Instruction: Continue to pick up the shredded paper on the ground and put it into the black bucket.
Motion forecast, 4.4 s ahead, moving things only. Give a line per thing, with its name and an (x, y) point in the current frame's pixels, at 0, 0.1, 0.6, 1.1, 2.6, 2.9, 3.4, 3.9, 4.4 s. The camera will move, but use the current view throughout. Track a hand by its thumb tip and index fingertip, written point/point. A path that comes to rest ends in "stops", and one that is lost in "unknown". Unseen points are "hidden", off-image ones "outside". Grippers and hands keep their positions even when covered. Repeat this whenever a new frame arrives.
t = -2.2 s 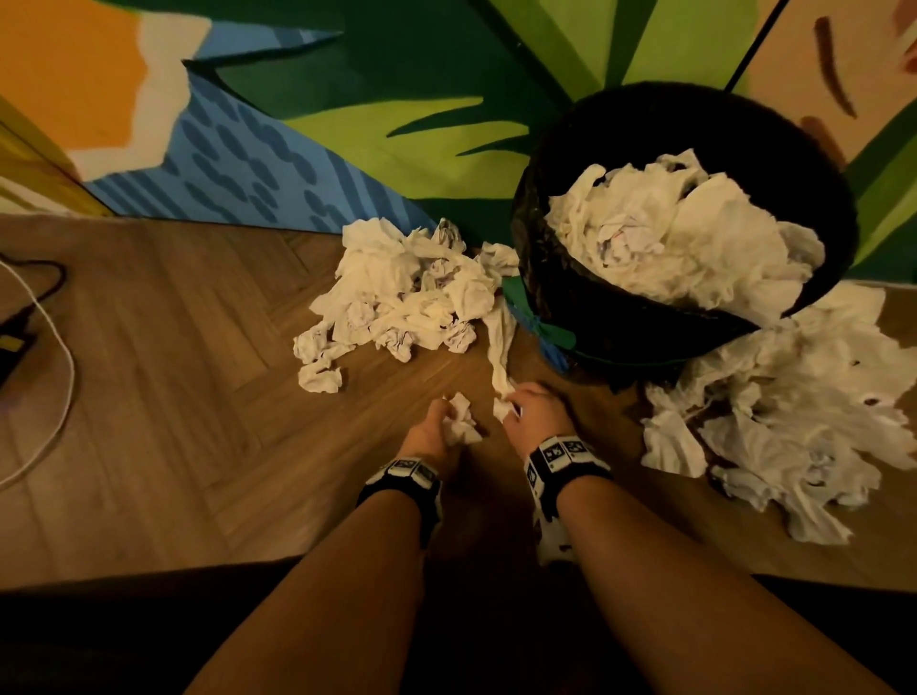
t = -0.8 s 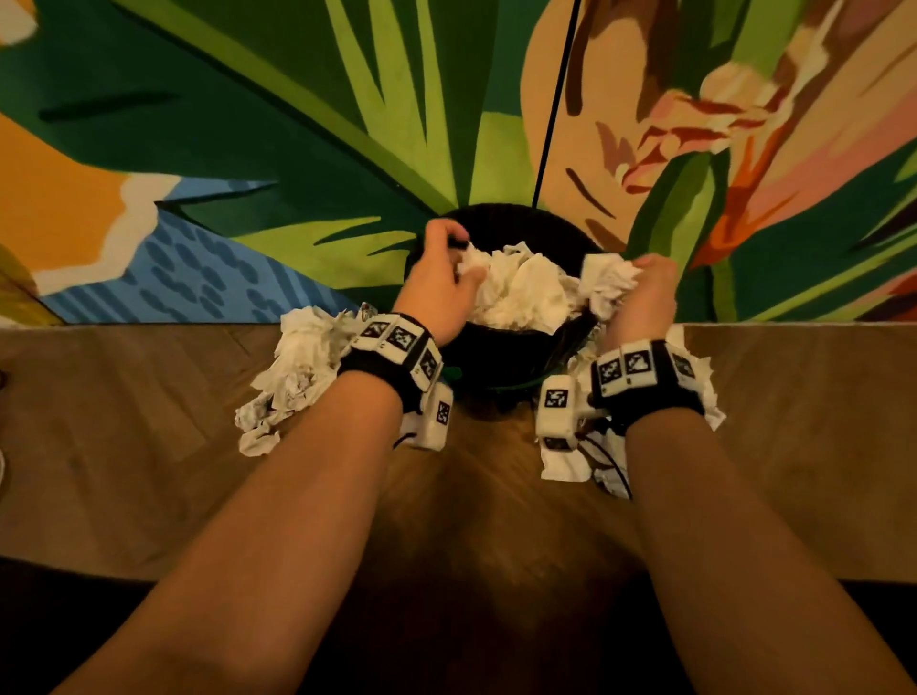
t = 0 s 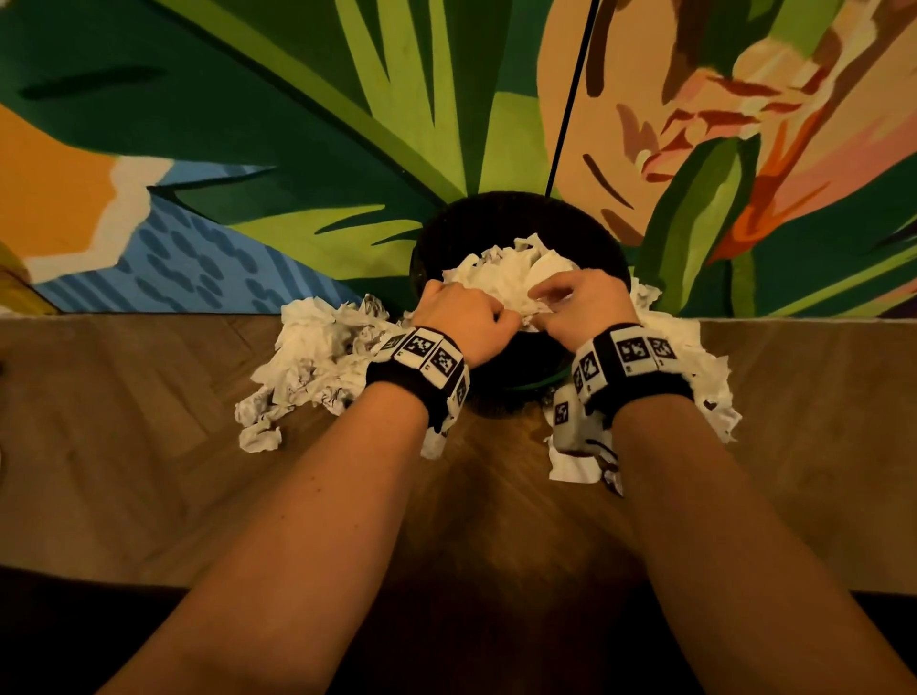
heap of shredded white paper: (312, 361) (312, 361) (312, 361) (312, 361) (320, 340) (323, 327) (320, 321) (340, 377) (367, 426)
left hand: (508, 304)/(478, 337) (509, 305)/(494, 330) (509, 302)/(476, 337) (485, 273)/(477, 294) (317, 394)/(273, 376) (308, 374)/(296, 381) (332, 352)/(325, 350) (361, 411)/(347, 423) (326, 427)/(321, 426)
right hand: (537, 318)/(528, 298) (531, 320)/(527, 313) (526, 291)/(545, 327) (552, 280)/(551, 273) (360, 387)/(360, 343) (356, 380)/(361, 344) (361, 344)/(382, 328) (379, 448)/(384, 411) (446, 450)/(442, 419)

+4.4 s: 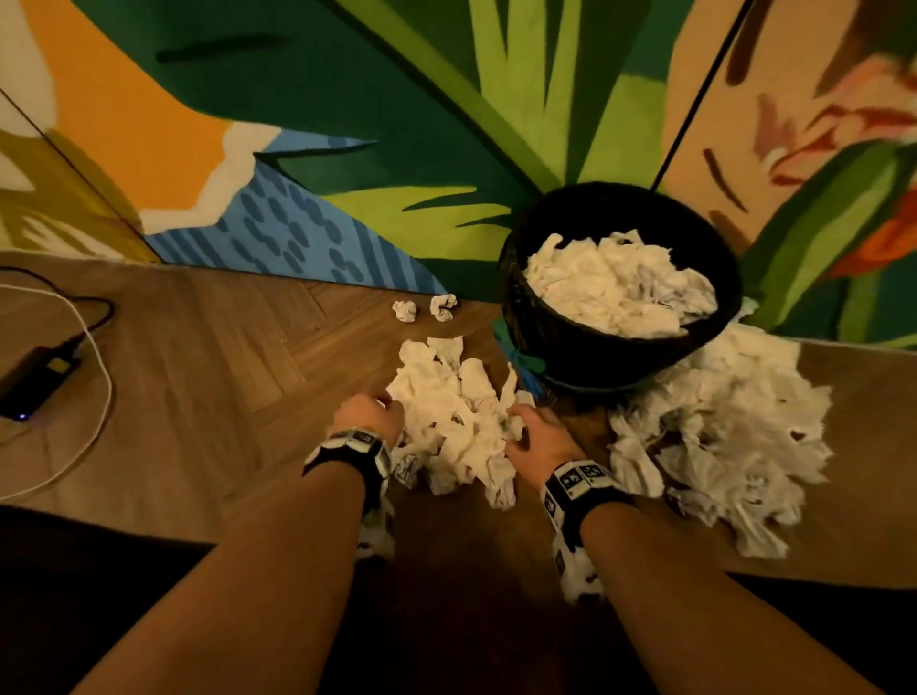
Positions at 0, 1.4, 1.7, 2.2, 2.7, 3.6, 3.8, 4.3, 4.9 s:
small white paper clump: hidden (479, 476) (466, 448) (442, 394) (498, 227) hidden hidden hidden hidden
crumpled white paper piece: (497, 484) (509, 483) (508, 504) (601, 424) (867, 369) hidden hidden hidden hidden
left hand: (396, 403)/(391, 401) (483, 496)/(488, 451) (473, 481)/(473, 480) (471, 396)/(448, 392) (498, 228)/(516, 227) (548, 201)/(538, 173) (476, 252)/(478, 234) (414, 345)/(422, 336) (459, 440)/(472, 407)
right hand: (510, 443)/(507, 411) (509, 493)/(505, 455) (507, 520)/(503, 479) (562, 426)/(589, 401) (819, 350)/(858, 362) (730, 213)/(739, 173) (703, 254)/(688, 227) (714, 204)/(690, 190) (508, 456)/(498, 427)

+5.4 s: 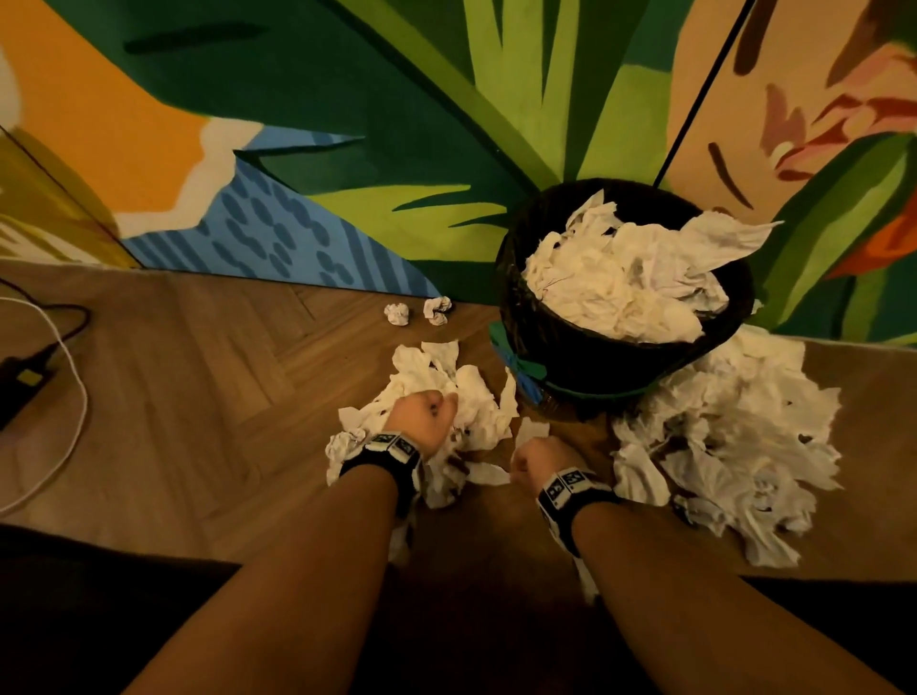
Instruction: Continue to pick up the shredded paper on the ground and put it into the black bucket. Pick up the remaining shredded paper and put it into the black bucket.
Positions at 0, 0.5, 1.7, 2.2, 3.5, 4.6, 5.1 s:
bunch of white paper scraps: (529, 434) (514, 461) (506, 456) (538, 435) (635, 253) (623, 279) hidden
left hand: (454, 394)/(440, 423) (452, 473)/(455, 453) (460, 461)/(456, 438) (525, 427)/(513, 420) (575, 227)/(571, 217) (595, 314)/(564, 323) (598, 296)/(561, 323)
right hand: (518, 469)/(516, 472) (538, 478)/(527, 452) (503, 457)/(505, 446) (532, 448)/(532, 444) (700, 265)/(715, 255) (655, 322)/(666, 280) (659, 316)/(655, 307)

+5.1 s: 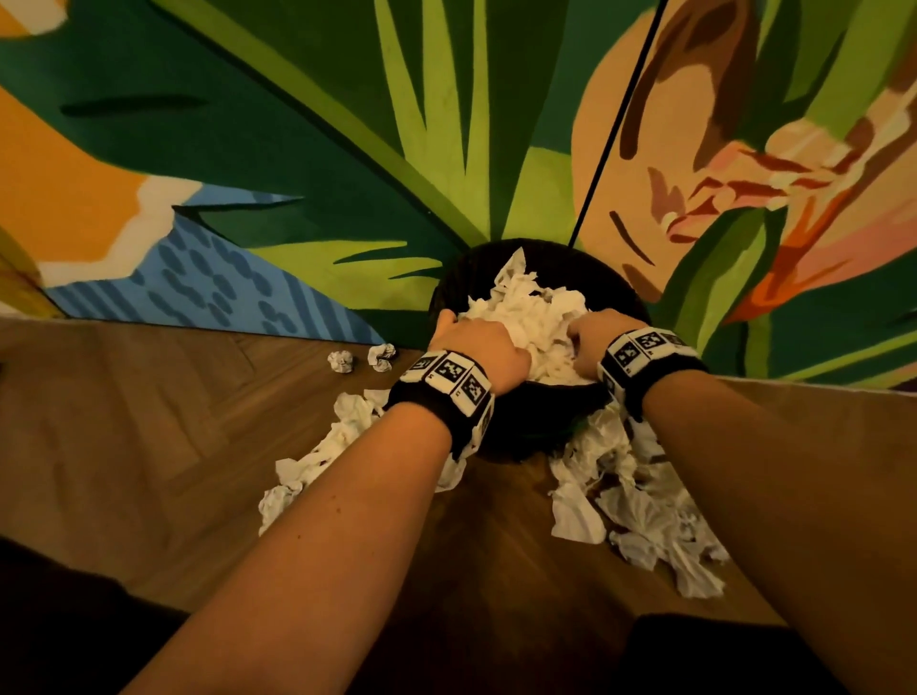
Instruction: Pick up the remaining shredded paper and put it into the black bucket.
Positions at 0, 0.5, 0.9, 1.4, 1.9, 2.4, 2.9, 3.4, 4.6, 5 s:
handful of paper shreds: hidden hidden hidden (420, 488) (390, 499) (405, 518) (411, 564) (487, 554) (610, 364) hidden
left hand: (520, 344)/(489, 370) (436, 271)/(432, 306) (389, 475)/(390, 461) (397, 499)/(394, 508) (325, 451)/(319, 469) (383, 550)/(384, 526) (388, 512)/(369, 533) (378, 487)/(341, 472) (503, 338)/(491, 349) (507, 342)/(466, 372)
right hand: (580, 361)/(577, 352) (563, 252)/(553, 247) (387, 456)/(393, 469) (430, 494)/(424, 448) (413, 509)/(416, 498) (420, 530)/(399, 503) (428, 570)/(401, 538) (492, 525)/(486, 538) (583, 352)/(594, 356) (585, 354)/(580, 388)

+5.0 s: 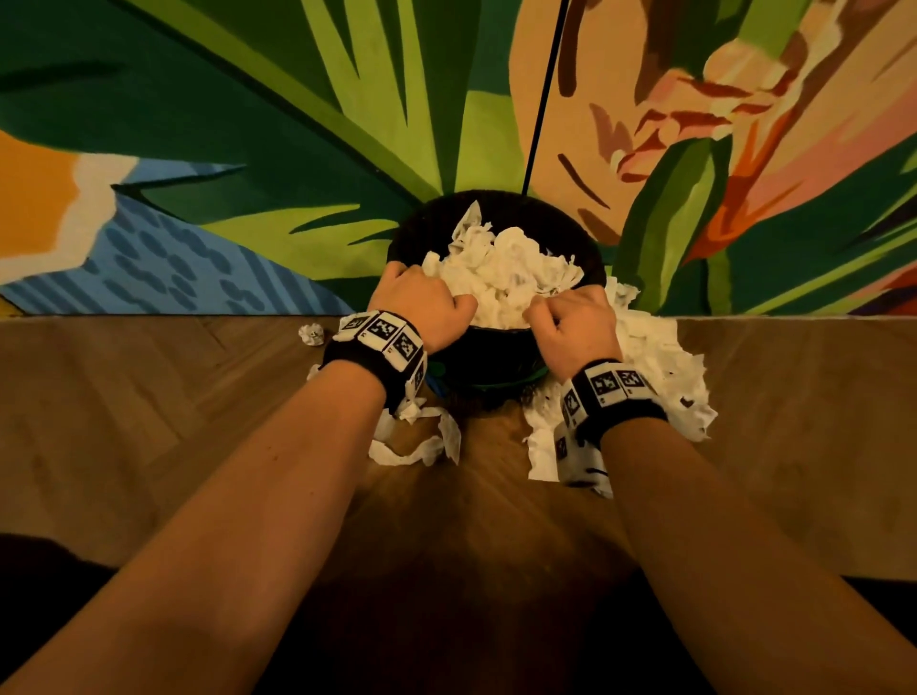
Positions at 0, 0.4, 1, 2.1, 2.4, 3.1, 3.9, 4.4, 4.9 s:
torn white paper strips: (446, 428) (446, 428) (446, 428) (427, 443) (423, 473) (441, 453) (645, 337) (538, 290) hidden
small white paper scrap: hidden hidden hidden hidden hidden hidden (363, 302) (456, 296) hidden
left hand: (462, 292)/(424, 325) (454, 277)/(439, 301) (359, 367)/(361, 384) (365, 490)/(379, 446) (398, 480)/(400, 462) (406, 490)/(394, 467) (335, 289)/(360, 289) (477, 302)/(465, 299) (477, 305)/(438, 346)
right hand: (538, 297)/(537, 331) (545, 298)/(543, 310) (524, 428)/(522, 429) (451, 446)/(451, 463) (438, 451)/(426, 448) (465, 481)/(448, 461) (651, 326)/(626, 339) (538, 295)/(530, 285) (517, 312)/(498, 302)

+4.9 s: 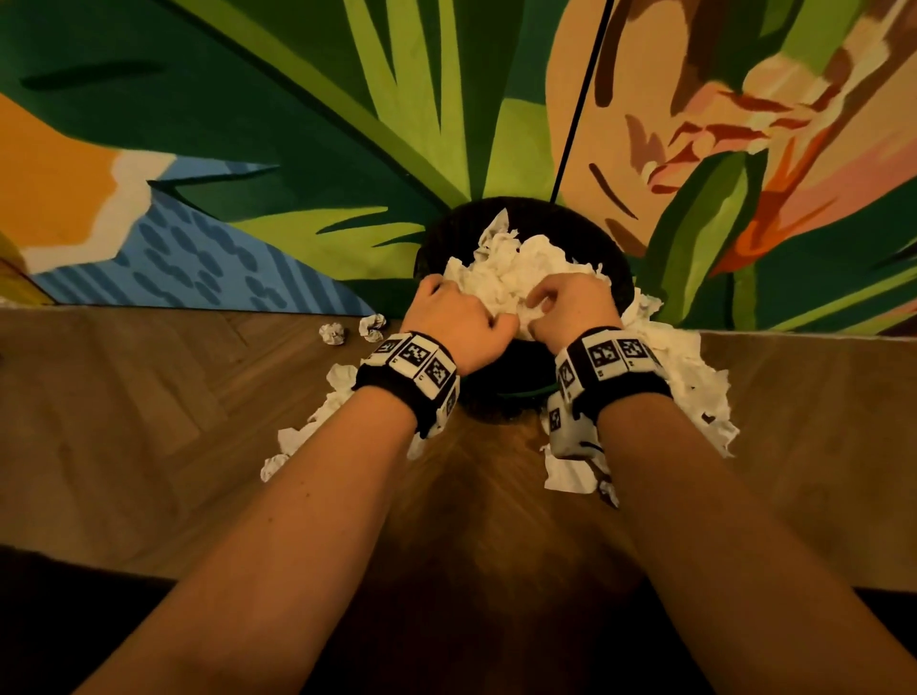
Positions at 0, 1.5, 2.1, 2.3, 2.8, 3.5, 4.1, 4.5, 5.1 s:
heap of shredded white paper: (315, 418) (335, 417) (376, 417) stops
handful of crumpled paper balls: hidden hidden (373, 528) (377, 524) (366, 500) (350, 466) (417, 229) (488, 204) (465, 248)
crumpled printed paper wad: hidden hidden (447, 504) (463, 505) (455, 479) (443, 443) (649, 364) (598, 211) (507, 237)
left hand: (504, 312)/(463, 351) (337, 480)/(310, 451) (339, 470)/(328, 476) (386, 518)/(358, 492) (347, 474)/(345, 470) (364, 466)/(355, 457) (407, 240)/(414, 206) (512, 208)/(490, 129) (501, 293)/(456, 322)
right hand: (543, 320)/(524, 310) (384, 453)/(368, 451) (436, 524)/(430, 481) (465, 517)/(457, 510) (417, 472)/(397, 441) (429, 444)/(428, 430) (664, 344)/(658, 341) (582, 211)/(608, 169) (537, 295)/(550, 312)

